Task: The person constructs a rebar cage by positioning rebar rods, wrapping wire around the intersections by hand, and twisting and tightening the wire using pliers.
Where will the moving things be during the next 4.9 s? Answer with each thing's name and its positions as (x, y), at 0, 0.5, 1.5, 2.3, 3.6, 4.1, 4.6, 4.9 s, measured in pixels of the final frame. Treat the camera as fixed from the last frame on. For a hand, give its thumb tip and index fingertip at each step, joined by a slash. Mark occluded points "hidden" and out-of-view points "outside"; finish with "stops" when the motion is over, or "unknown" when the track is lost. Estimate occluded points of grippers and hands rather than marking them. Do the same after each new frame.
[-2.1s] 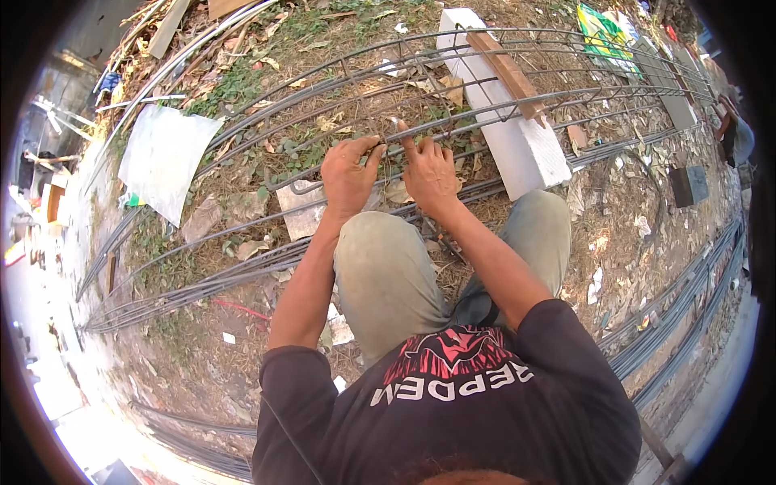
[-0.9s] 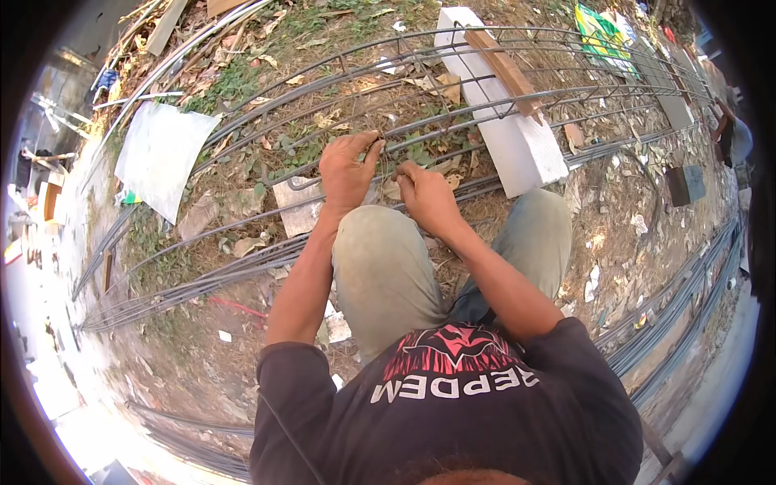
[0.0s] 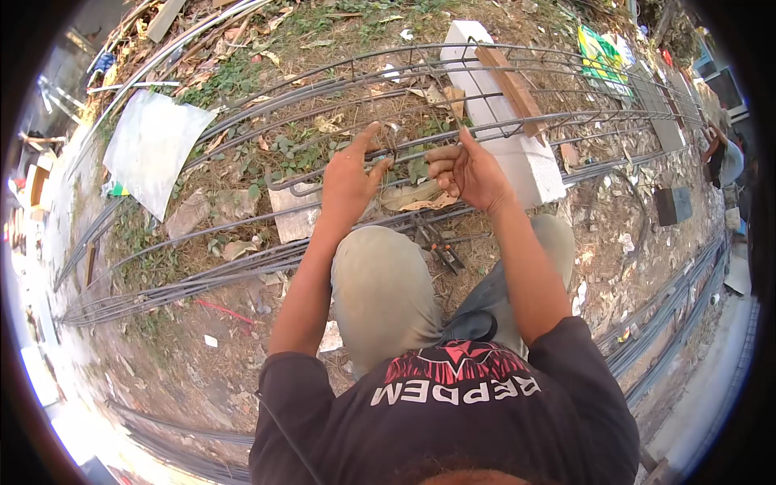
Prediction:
metal pliers with orange-banded handles: (439, 246) (427, 235) (472, 197) (409, 160) (425, 175) (410, 161) (412, 164) (418, 165)
left hand: (389, 157)/(382, 145) (390, 133)/(376, 155) stops
right hand: (450, 136)/(427, 166) (425, 242)/(440, 221) (503, 236)/(502, 224) (441, 198)/(457, 184) (439, 213)/(452, 204) (442, 187)/(463, 182) (462, 195)/(461, 169) (454, 200)/(460, 192)

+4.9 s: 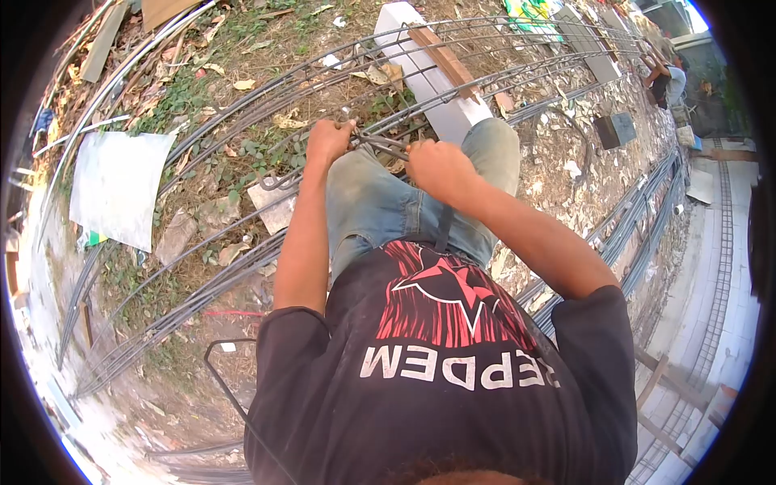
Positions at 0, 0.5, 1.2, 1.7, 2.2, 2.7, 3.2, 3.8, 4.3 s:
metal pliers with orange-banded handles: (386, 145) (391, 141) (393, 159) (395, 172) (391, 170) (419, 173) (474, 135) (493, 124) (497, 126)
left hand: (354, 122)/(347, 142) (350, 122)/(345, 139) (186, 113)/(194, 121) (362, 119)/(361, 141) (374, 163)/(385, 171) (366, 157)/(380, 165) (307, 145)/(325, 158) (396, 152)/(412, 182) (361, 143)/(377, 157)
right hand: (416, 165)/(419, 158) (421, 155)/(425, 143) (402, 191)/(418, 182) (405, 169)/(398, 194) (401, 185)/(393, 201) (433, 184)/(417, 190) (493, 158)/(476, 159) (489, 139)/(503, 128) (488, 150)/(504, 135)

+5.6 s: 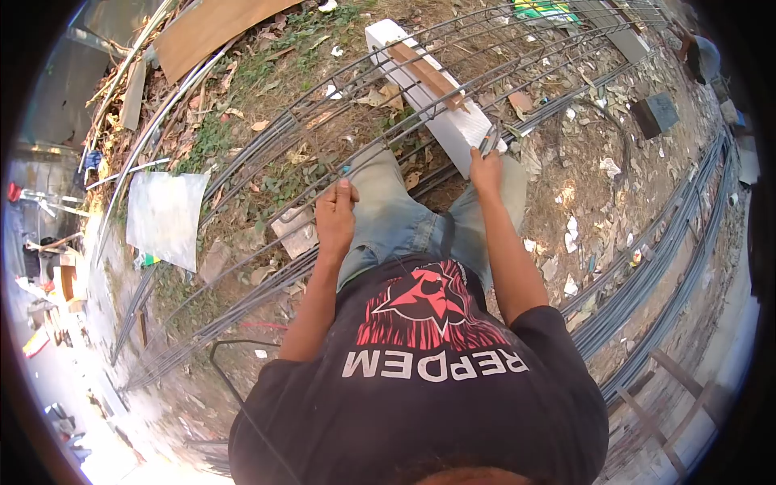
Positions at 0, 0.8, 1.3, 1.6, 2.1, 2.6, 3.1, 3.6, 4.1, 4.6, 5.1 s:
thin tie wire piece: hidden hidden (394, 198) (393, 197) (398, 179) (387, 144) (384, 140) (386, 136) (383, 128) (382, 131) (391, 140)
left hand: (339, 178)/(352, 200) (366, 195)/(370, 190) (390, 188)/(397, 192) (377, 178)/(391, 190) (376, 158)/(384, 169) (377, 130)/(371, 146) (376, 130)/(377, 136) (382, 132)/(376, 138) stops
right hand: (475, 151)/(489, 151) (440, 199)/(438, 183) (419, 200)/(419, 182) (404, 206)/(401, 205) (412, 185)/(410, 184) (397, 154)/(398, 154) (390, 151)/(398, 149) (392, 149)/(395, 148) (386, 120)/(389, 117) (384, 126)/(390, 124) (405, 158)/(403, 137)

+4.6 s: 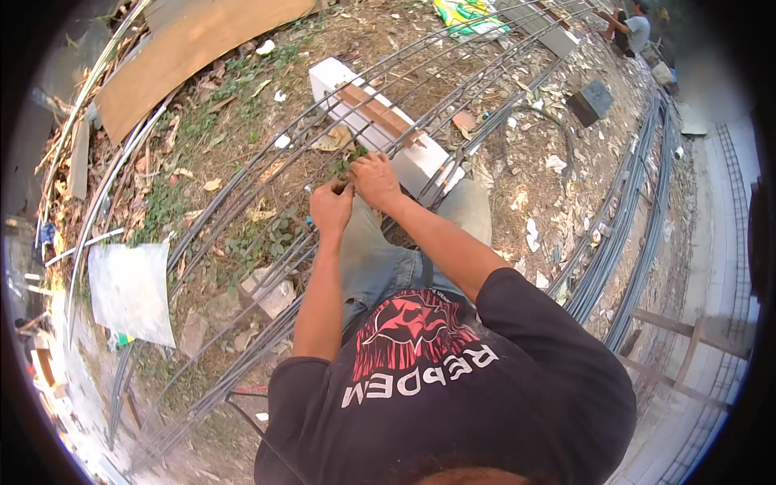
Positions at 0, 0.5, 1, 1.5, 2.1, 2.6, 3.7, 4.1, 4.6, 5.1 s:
metal pliers with orange-banded handles: (443, 177) (443, 177) (443, 177) (443, 177) (443, 177) (443, 177) (443, 177) (443, 177) (458, 165) (475, 188)
right hand: (351, 176)/(354, 172) (375, 204)/(371, 184) (374, 201)/(366, 182) (372, 200)/(368, 187) (356, 195)/(359, 198) (352, 189)/(361, 188) (361, 182)/(363, 176) (364, 175)/(365, 189) (429, 184)/(455, 164) (474, 183)/(471, 178)

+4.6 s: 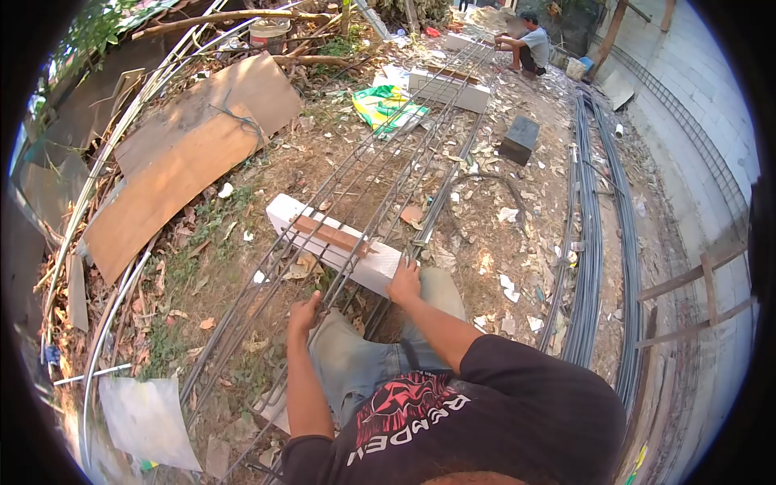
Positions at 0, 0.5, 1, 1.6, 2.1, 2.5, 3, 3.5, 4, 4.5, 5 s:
metal pliers with orange-banded handles: (409, 258) (422, 273) (366, 290) (341, 296) (334, 299) (327, 303) (331, 292) (344, 302) (360, 301) (371, 305) (373, 311)
left hand: (319, 291)/(321, 309) (319, 291)/(322, 307) (311, 287)/(322, 311) (313, 287)/(321, 313) (312, 287)/(321, 312) (312, 287)/(320, 315) (310, 288)/(321, 314) (313, 296)/(309, 308) (362, 298)/(357, 289) (370, 309)/(364, 290) (371, 308)/(363, 292)
right hand: (390, 283)/(407, 257) (421, 270)/(419, 266) (393, 289)/(388, 282) (365, 289)/(356, 274) (357, 294)/(357, 279) (352, 284)/(340, 279) (353, 282)/(355, 268) (365, 308)/(378, 300) (371, 299)/(364, 287) (375, 317)/(386, 313) (372, 321)/(384, 320)

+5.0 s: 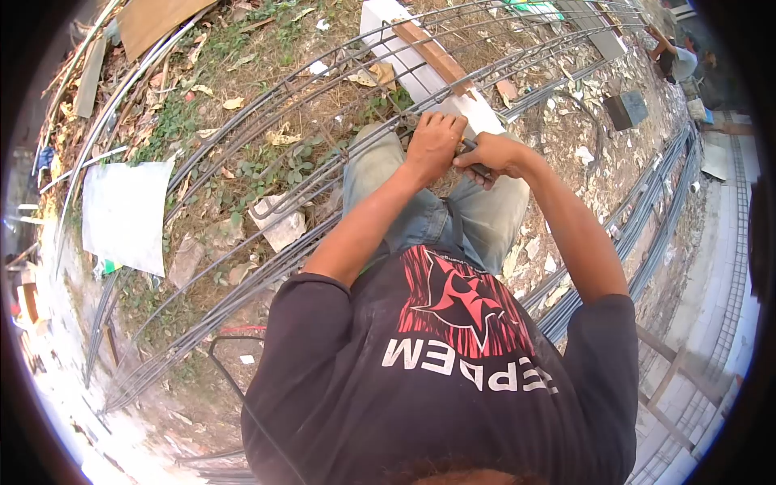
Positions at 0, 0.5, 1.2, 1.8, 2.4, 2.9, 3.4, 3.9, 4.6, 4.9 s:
metal pliers with orange-banded handles: (466, 153) (461, 159) (448, 165) (441, 214) (474, 135) hidden hidden hidden hidden hidden
left hand: (458, 149)/(461, 128) (448, 157)/(460, 130) (453, 174)/(452, 185) (353, 135)/(363, 152) (420, 169)/(421, 182) (423, 180)/(418, 179) (278, 113)/(273, 104) (296, 129)/(294, 123) (293, 125)/(294, 117) (301, 123)/(301, 116)
right hand: (457, 164)/(467, 170) (462, 172)/(459, 173) (464, 202)/(467, 176) (478, 238)/(469, 231) (475, 133)/(478, 132) (449, 143)/(439, 142) (476, 173)/(468, 175) (467, 179)/(461, 182) (429, 162)/(425, 165) (425, 167)/(421, 170)

